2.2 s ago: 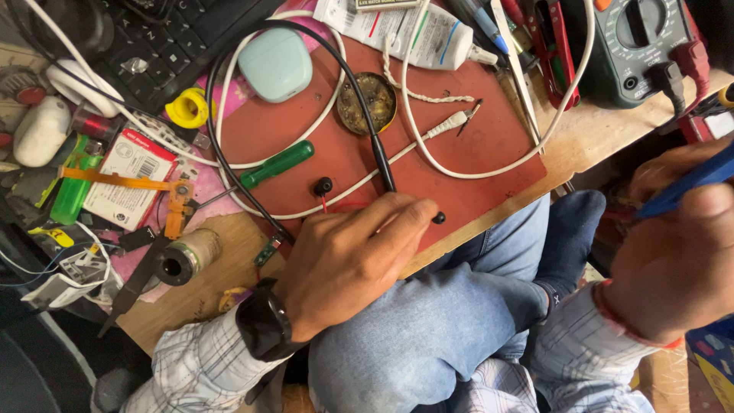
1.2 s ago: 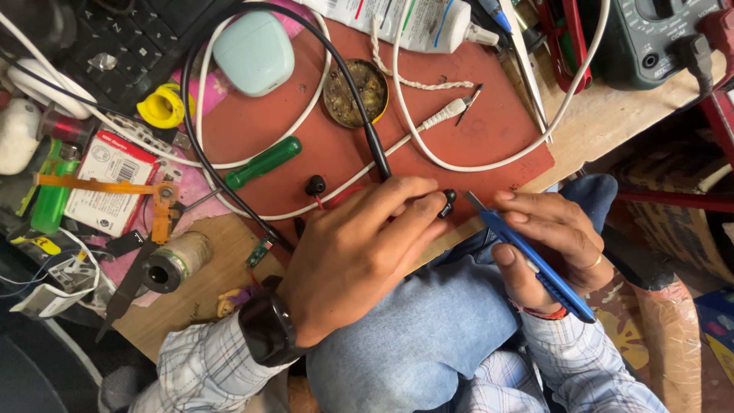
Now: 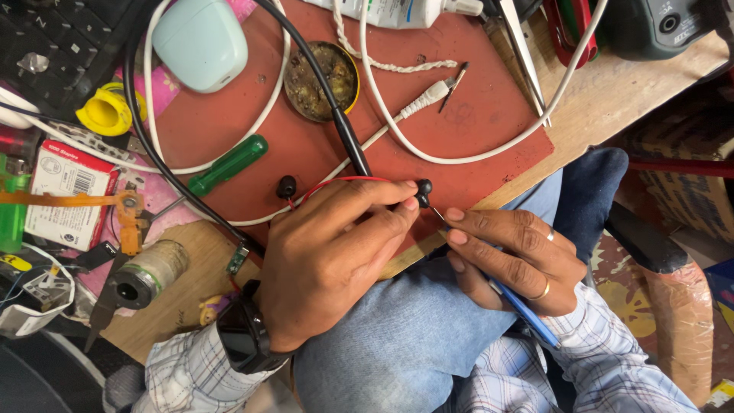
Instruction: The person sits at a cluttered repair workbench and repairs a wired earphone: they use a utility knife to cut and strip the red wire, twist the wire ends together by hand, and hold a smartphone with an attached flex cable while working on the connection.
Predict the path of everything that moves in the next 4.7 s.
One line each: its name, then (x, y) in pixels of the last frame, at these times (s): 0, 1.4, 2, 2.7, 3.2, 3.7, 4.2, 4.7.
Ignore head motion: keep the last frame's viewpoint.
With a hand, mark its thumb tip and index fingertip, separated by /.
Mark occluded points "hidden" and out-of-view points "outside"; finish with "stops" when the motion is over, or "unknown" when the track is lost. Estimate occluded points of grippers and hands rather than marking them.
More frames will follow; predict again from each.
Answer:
blue utility knife: (510, 298) (506, 290) (501, 297) (504, 295) (498, 297) (493, 299) (525, 292) (524, 271)
black neckband earphone with red wire: (422, 192) (427, 189) (426, 190) (425, 189) (426, 189) (425, 189) (428, 193) (438, 200)
left hand: (410, 219)/(407, 210) (404, 233)/(416, 201) (409, 230)/(416, 201) (409, 229)/(416, 202) (411, 226)/(415, 203) (413, 223)/(415, 202) (413, 224)/(415, 208) (419, 252)/(419, 239)
right hand: (451, 242)/(459, 232) (448, 242)/(463, 232) (452, 240)/(460, 227) (452, 245)/(461, 230) (452, 239)/(461, 234) (447, 233)/(459, 232) (476, 244)/(490, 231) (460, 249)/(479, 206)

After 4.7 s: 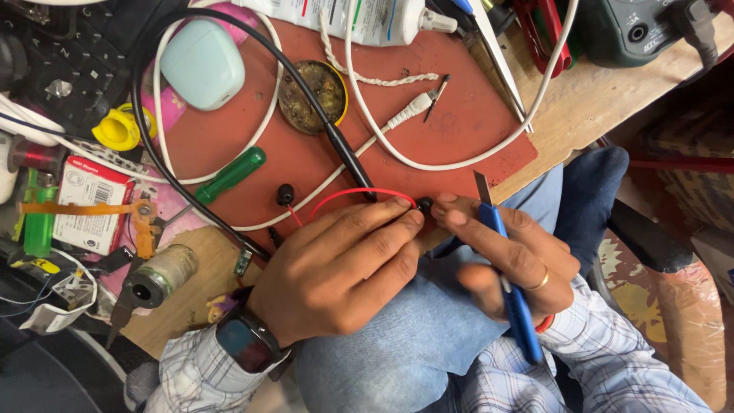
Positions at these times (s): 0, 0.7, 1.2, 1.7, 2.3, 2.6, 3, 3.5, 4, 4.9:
blue utility knife: (506, 273) (526, 287) (532, 291) (524, 280) (527, 262) (528, 252) (533, 254) (555, 251) (513, 288) (491, 286)
black neckband earphone with red wire: (423, 205) (418, 217) (417, 217) (416, 217) (414, 213) (379, 185) (339, 175) (385, 208) (416, 215) (419, 213)
left hand: (406, 255)/(405, 243) (399, 240)/(401, 224) (401, 247)/(406, 230) (400, 249)/(407, 233) (399, 246)/(405, 225) (375, 205)/(362, 192) (326, 196)/(322, 162) (360, 244)/(373, 207) (399, 243)/(406, 213) (395, 254)/(422, 222)
right hand: (446, 252)/(461, 210) (515, 337)/(498, 241) (518, 296)/(505, 240) (490, 269)/(488, 246) (513, 262)/(507, 229) (506, 261)/(519, 237) (528, 260)/(526, 232) (554, 267)/(558, 225) (466, 262)/(473, 243) (444, 254)/(466, 241)

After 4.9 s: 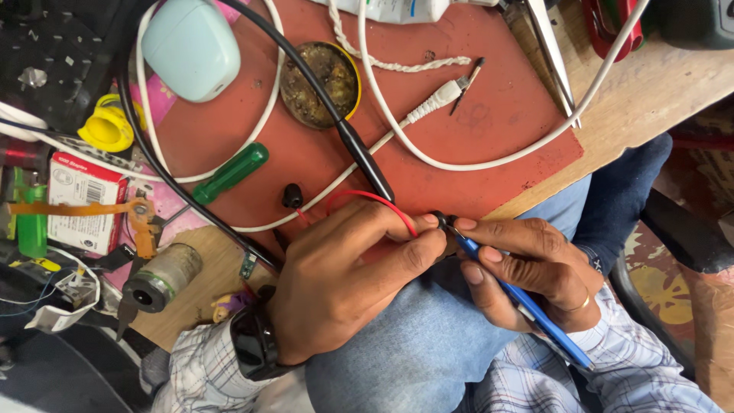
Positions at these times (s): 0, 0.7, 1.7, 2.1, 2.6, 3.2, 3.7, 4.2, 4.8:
blue utility knife: (520, 299) (520, 305) (509, 315) (510, 329) (550, 323) (532, 300) (521, 295) (528, 300) (527, 306)
black neckband earphone with red wire: (442, 220) (441, 221) (442, 217) (442, 217) (441, 218) (444, 216) (443, 205) stops
left hand: (413, 263)/(446, 232) (414, 262)/(443, 232) (426, 252)/(441, 227) (428, 255)/(443, 227) (424, 262)/(442, 230) (430, 236)/(430, 215) (429, 227)/(417, 175) (432, 242)/(437, 210) (434, 232)/(440, 208)
right hand: (465, 260)/(492, 250) (465, 260)/(492, 254) (461, 248)/(482, 257) (465, 245)/(479, 255) (472, 245)/(490, 254) (467, 261)/(503, 251) (464, 252)/(501, 242) (472, 253)/(510, 251) (465, 253)/(503, 255)

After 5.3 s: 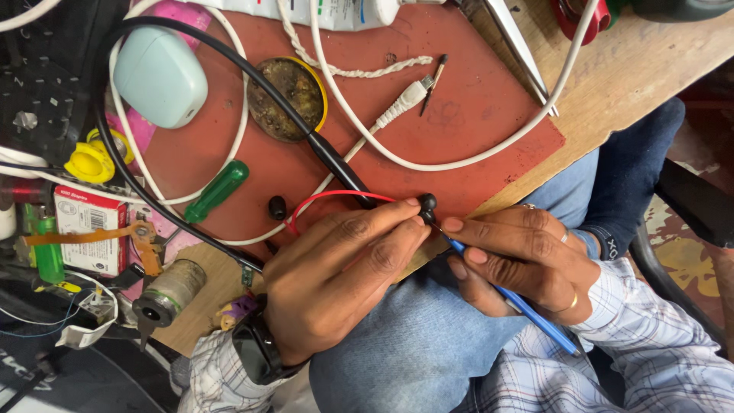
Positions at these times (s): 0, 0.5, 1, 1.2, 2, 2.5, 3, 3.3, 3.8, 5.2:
blue utility knife: (512, 298) (509, 301) (516, 324) (514, 326) (636, 335) (569, 328) (519, 322) (499, 309) (496, 302) (497, 308)
black neckband earphone with red wire: (427, 206) (428, 205) (427, 204) (426, 203) (429, 216) (437, 231) (423, 227) (420, 219) (418, 214) (420, 212)
left hand: (413, 244)/(418, 212) (414, 242)/(416, 213) (410, 240)/(420, 212) (407, 240)/(417, 211) (415, 242)/(415, 229) (422, 245)/(419, 242) (396, 262)/(406, 241) (394, 264)/(405, 231) (395, 262)/(404, 230) (402, 250)/(406, 225)
right hand: (454, 249)/(481, 247) (448, 243)/(478, 249) (459, 236)/(474, 254) (461, 239)/(471, 256) (559, 293)/(621, 274) outside (479, 285)/(483, 259) (461, 268)/(474, 259) (461, 261)/(471, 253) (443, 252)/(455, 250)

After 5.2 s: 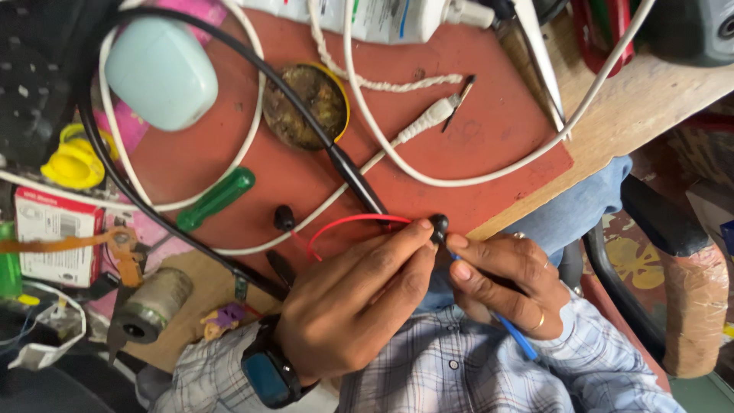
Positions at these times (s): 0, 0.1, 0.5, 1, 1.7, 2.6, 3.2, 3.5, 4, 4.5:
blue utility knife: (501, 318) (502, 312) (517, 302) (496, 319) (513, 306) (512, 303) (509, 328) (523, 328) (547, 308) (617, 275)
black neckband earphone with red wire: (438, 227) (439, 225) (440, 227) (443, 225) (444, 222) (446, 222) (449, 223) (450, 225) stops
left hand: (419, 264)/(424, 240) (417, 266)/(423, 241) (417, 269)/(425, 243) (416, 265)/(442, 226) (421, 264)/(443, 225) (415, 253)/(443, 226) (414, 254)/(447, 227) (413, 262)/(446, 229) (423, 252)/(452, 231) (426, 241)/(446, 218)
right hand: (445, 261)/(463, 262) (450, 259)/(461, 258) (462, 266)/(474, 258) (444, 266)/(465, 267) (456, 263)/(475, 261) (457, 260)/(481, 259) (452, 259)/(472, 261) (456, 269)/(472, 263) (476, 273)/(493, 260) (508, 261)/(499, 235)

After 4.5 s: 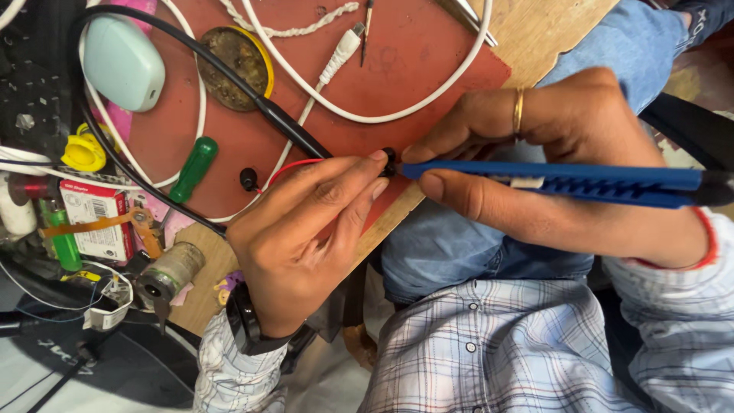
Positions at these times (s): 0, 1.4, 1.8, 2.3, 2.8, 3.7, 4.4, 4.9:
blue utility knife: (562, 181) (483, 253) (489, 252) (478, 264) (435, 235) (426, 222) (428, 229) (329, 34)
black neckband earphone with red wire: (388, 161) (391, 159) (390, 157) (392, 170) (382, 171) (374, 196) (341, 182) (351, 188)
left hand: (366, 180)/(370, 149) (363, 182)/(379, 149) (361, 186)/(379, 153) (386, 194)/(372, 167) (375, 198)/(360, 173) (375, 220)/(340, 194) (353, 204)/(308, 189) (354, 207)/(329, 192)
right hand: (441, 184)/(431, 160) (433, 200)/(436, 188) (431, 202)/(433, 187) (430, 223)/(424, 200) (446, 267)/(436, 220) (422, 240)/(421, 219) (436, 225)/(434, 224) (350, 152)/(320, 126)

